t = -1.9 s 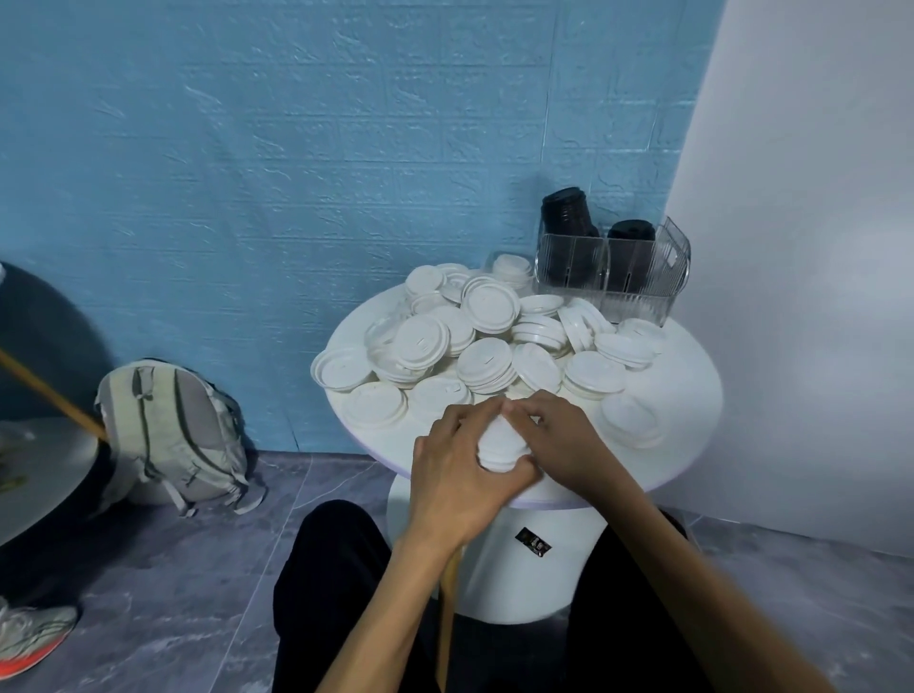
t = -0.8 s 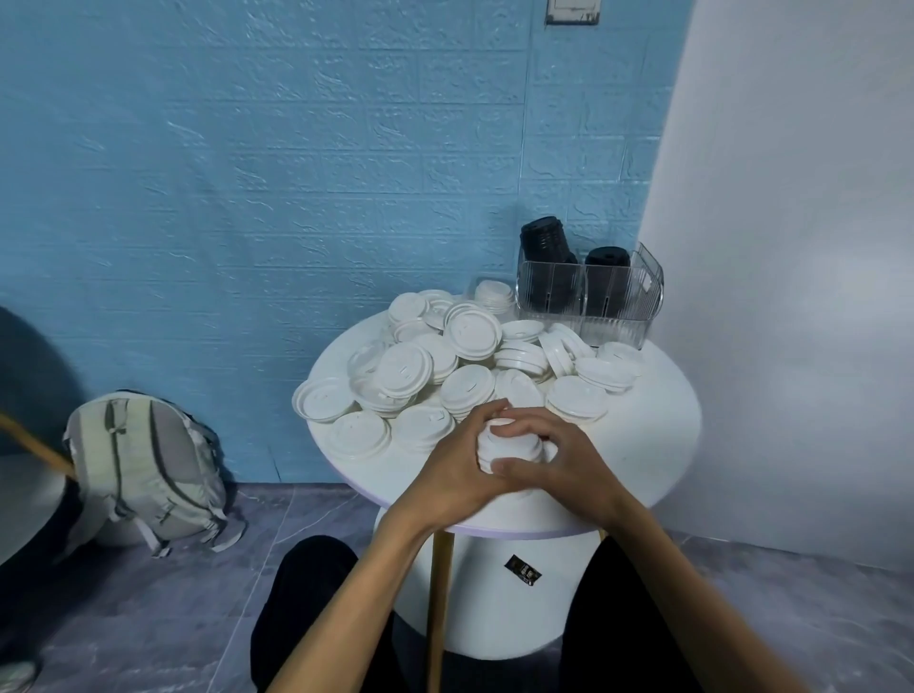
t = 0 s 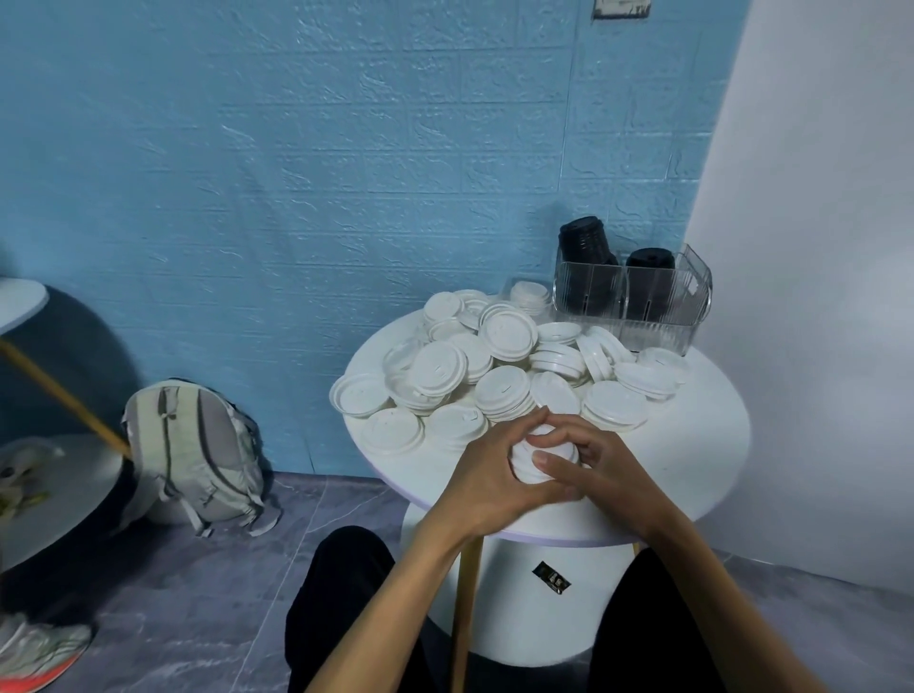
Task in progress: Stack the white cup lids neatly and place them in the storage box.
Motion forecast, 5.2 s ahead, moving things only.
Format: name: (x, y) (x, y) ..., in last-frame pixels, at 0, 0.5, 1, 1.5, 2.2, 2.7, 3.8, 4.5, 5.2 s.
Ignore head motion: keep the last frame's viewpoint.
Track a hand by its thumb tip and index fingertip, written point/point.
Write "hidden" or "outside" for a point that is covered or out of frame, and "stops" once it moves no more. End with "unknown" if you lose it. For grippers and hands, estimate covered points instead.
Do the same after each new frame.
few nested white lids: (358, 393) (358, 393) (349, 391) (313, 364) (545, 406) (555, 440) hidden hidden hidden
few nested white lids: (391, 430) (391, 430) (391, 430) (391, 430) (391, 430) (391, 430) (389, 429) (400, 421) (528, 442)
left hand: (578, 490)/(548, 407) (397, 367)/(382, 333) (379, 417)/(362, 363) (342, 374)/(319, 340) (568, 443)/(508, 393) (571, 470)/(534, 435) (414, 432)/(365, 396) (432, 442)/(372, 377) (553, 471)/(538, 430)
right hand: (534, 459)/(529, 445) (539, 458)/(530, 444) (539, 462)/(530, 444) (541, 461)/(530, 444) (532, 477)/(546, 409) (535, 485)/(538, 419) (519, 485)/(532, 429) (521, 486)/(531, 429) (524, 486)/(532, 414)

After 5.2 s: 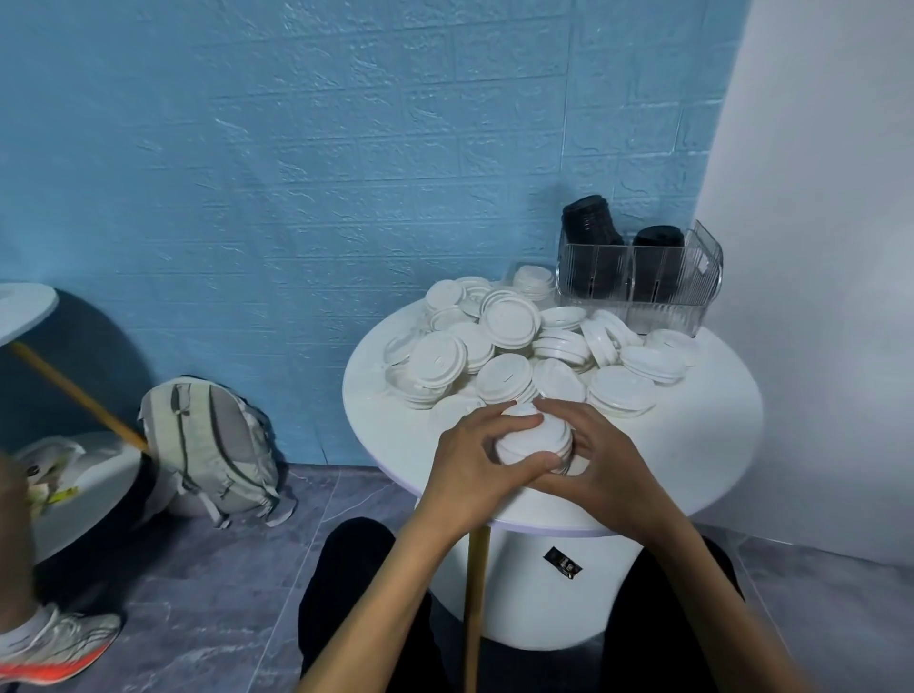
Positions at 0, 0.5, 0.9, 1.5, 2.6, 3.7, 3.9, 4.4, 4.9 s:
few nested white lids: (451, 414) (460, 424) (466, 430) (543, 420) hidden hidden hidden hidden hidden
white cup lid: hidden hidden hidden hidden (464, 436) (539, 420) hidden hidden hidden
left hand: (556, 460)/(541, 418) (534, 439)/(520, 400) (486, 446)/(469, 420) (569, 435)/(556, 402) (507, 449)/(490, 390) (568, 440)/(559, 408) (562, 443)/(558, 412) (559, 441)/(561, 421) (465, 375)/(429, 329)
right hand: (526, 476)/(533, 403) (520, 482)/(534, 405) (521, 478)/(535, 412) (526, 475)/(560, 379) (525, 472)/(541, 405) (524, 474)/(553, 380) (523, 471)/(545, 390) (525, 470)/(539, 400) (526, 476)/(540, 399)

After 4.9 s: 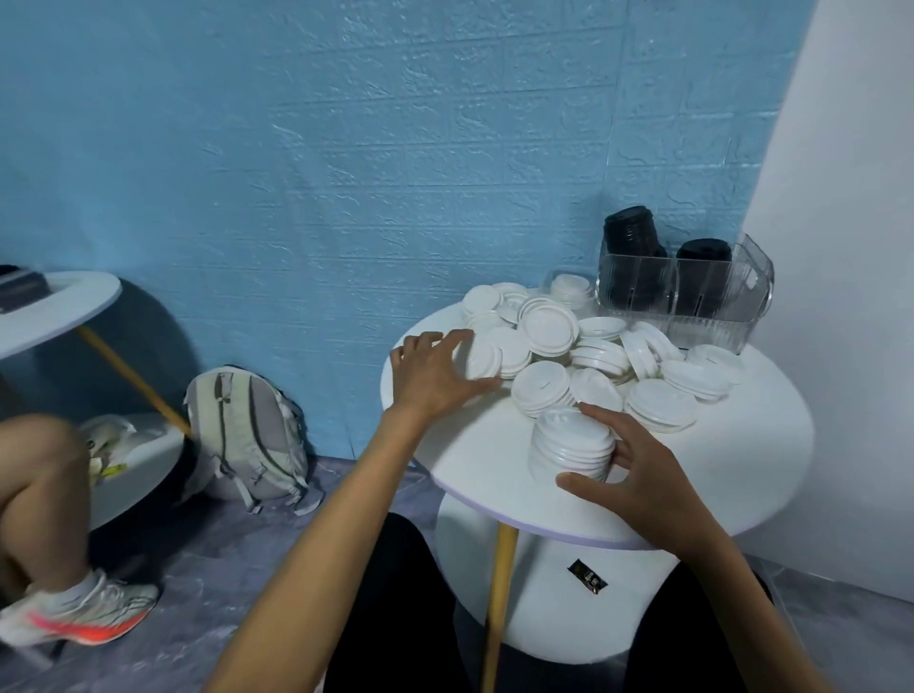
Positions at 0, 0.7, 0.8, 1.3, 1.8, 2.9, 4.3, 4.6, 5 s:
few nested white lids: (476, 357) (570, 419) (570, 426) hidden hidden hidden hidden hidden hidden
white cup lid: hidden (457, 380) (457, 380) (457, 380) (457, 380) (465, 380) (559, 404) (574, 423) hidden
left hand: (502, 380)/(467, 333) (581, 456)/(575, 402) (580, 463)/(580, 410) (586, 451)/(586, 417) (583, 460)/(582, 420) (501, 395)/(469, 388) (570, 441)/(564, 378) (591, 447)/(596, 401) (592, 445)/(598, 410)
right hand: (561, 483)/(577, 408) (558, 487)/(592, 388) (558, 487)/(601, 384) (560, 478)/(578, 407) (564, 473)/(577, 407) (561, 476)/(578, 410) (560, 477)/(587, 399) (558, 475)/(588, 391) (561, 471)/(580, 400)

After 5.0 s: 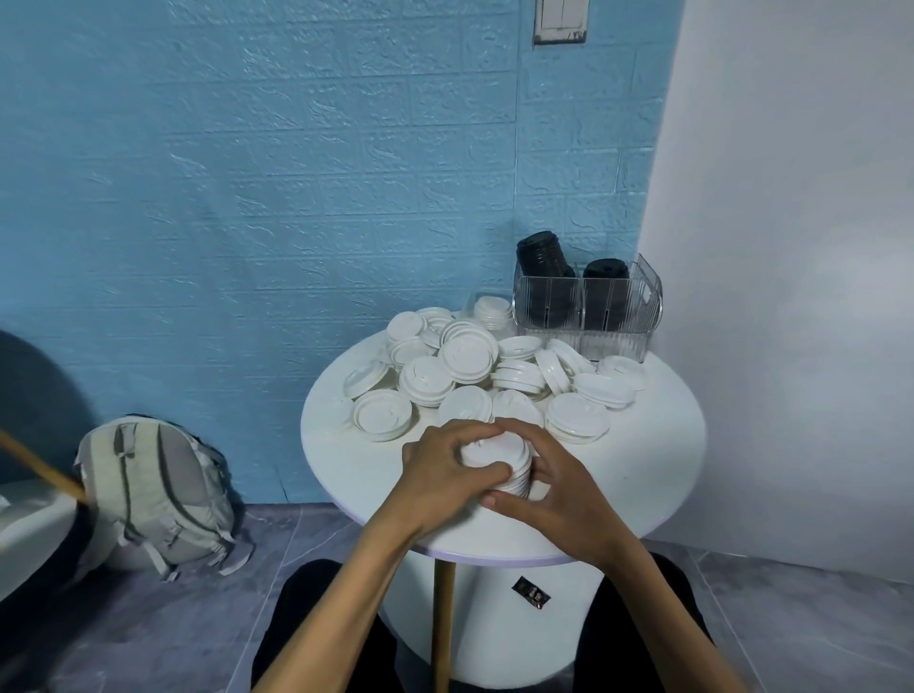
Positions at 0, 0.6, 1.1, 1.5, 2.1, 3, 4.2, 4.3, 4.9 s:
few nested white lids: (383, 413) (383, 413) (386, 411) (389, 414) (428, 435) (477, 412) (495, 448) (495, 448) hidden
white cup lid: hidden hidden hidden hidden hidden (434, 469) hidden hidden (419, 451)
left hand: (509, 466)/(514, 431) (510, 471)/(509, 421) (418, 425)/(386, 386) (418, 426)/(393, 383) (428, 411)/(418, 368) (453, 395)/(449, 386) (472, 431)/(470, 435) (471, 433)/(470, 435) (440, 468)/(422, 426)

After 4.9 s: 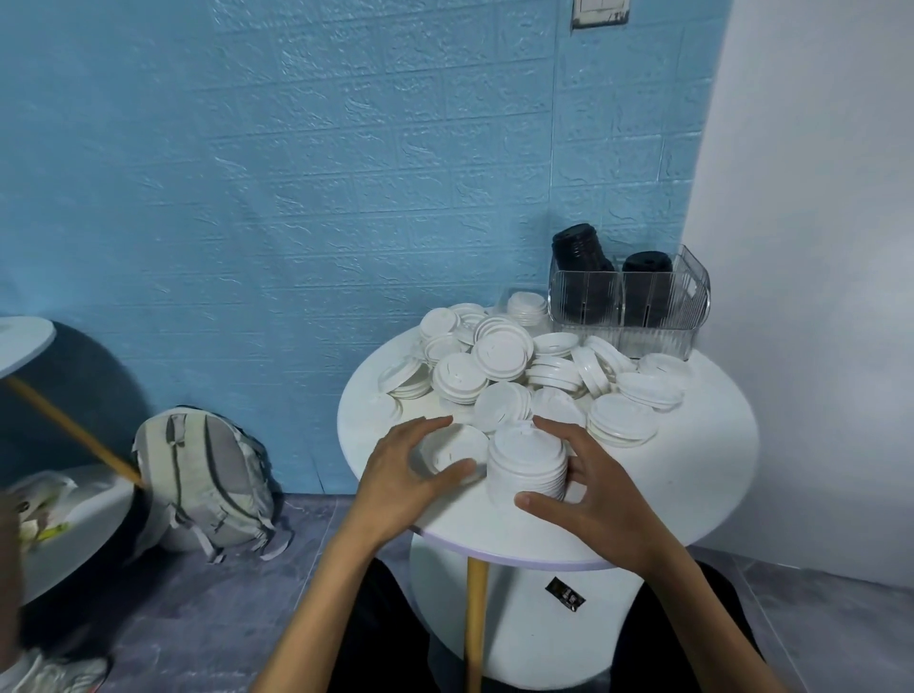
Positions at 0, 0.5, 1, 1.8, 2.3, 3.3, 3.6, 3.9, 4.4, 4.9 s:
tall stack of white lids: (526, 466) (526, 467) (532, 470) (528, 459) (527, 459) (511, 470) stops
white cup lid: (454, 449) (456, 436) (518, 427) (527, 434) hidden hidden hidden hidden hidden hidden
few nested white lids: (648, 390) (648, 390) (648, 390) (648, 390) (648, 390) (650, 380) (640, 381) (620, 383) (559, 412) (510, 411)
left hand: (475, 466)/(457, 423) (481, 471)/(444, 397) (524, 454)/(517, 409) (537, 461)/(537, 434) (537, 463)/(530, 427) (536, 464)/(518, 436) (535, 465)/(518, 437) (534, 464)/(516, 437) (534, 464)/(514, 433) (535, 472)/(484, 390)
right hand: (518, 501)/(533, 425) (518, 503)/(534, 425) (517, 498)/(537, 421) (514, 498)/(539, 413) (518, 504)/(539, 423) (619, 382)/(649, 361) (612, 388)/(637, 371) (593, 409)/(622, 367) (548, 451)/(551, 392) (507, 446)/(498, 383)

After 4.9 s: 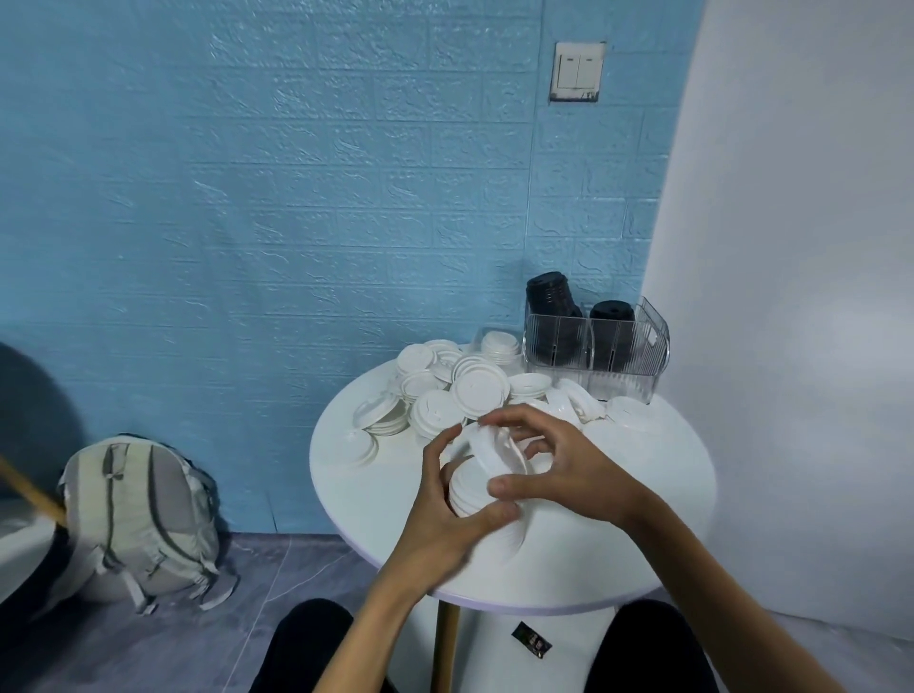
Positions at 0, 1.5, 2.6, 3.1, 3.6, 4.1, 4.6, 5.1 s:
few nested white lids: hidden (597, 449) (488, 465) (484, 466) hidden hidden hidden hidden
white cup lid: hidden hidden (600, 470) (600, 470) (600, 470) (594, 471) (598, 461) (555, 439)
left hand: (515, 513)/(467, 430) (515, 510)/(495, 455) (513, 513)/(472, 435) (510, 498)/(477, 439) (499, 491)/(478, 450) (500, 495)/(480, 450) stops
right hand: (490, 487)/(482, 424) (576, 424)/(585, 405) (471, 501)/(473, 447) (490, 473)/(472, 450) (495, 468)/(469, 453) (569, 485)/(593, 442) (574, 495)/(596, 422) (542, 480)/(537, 386)

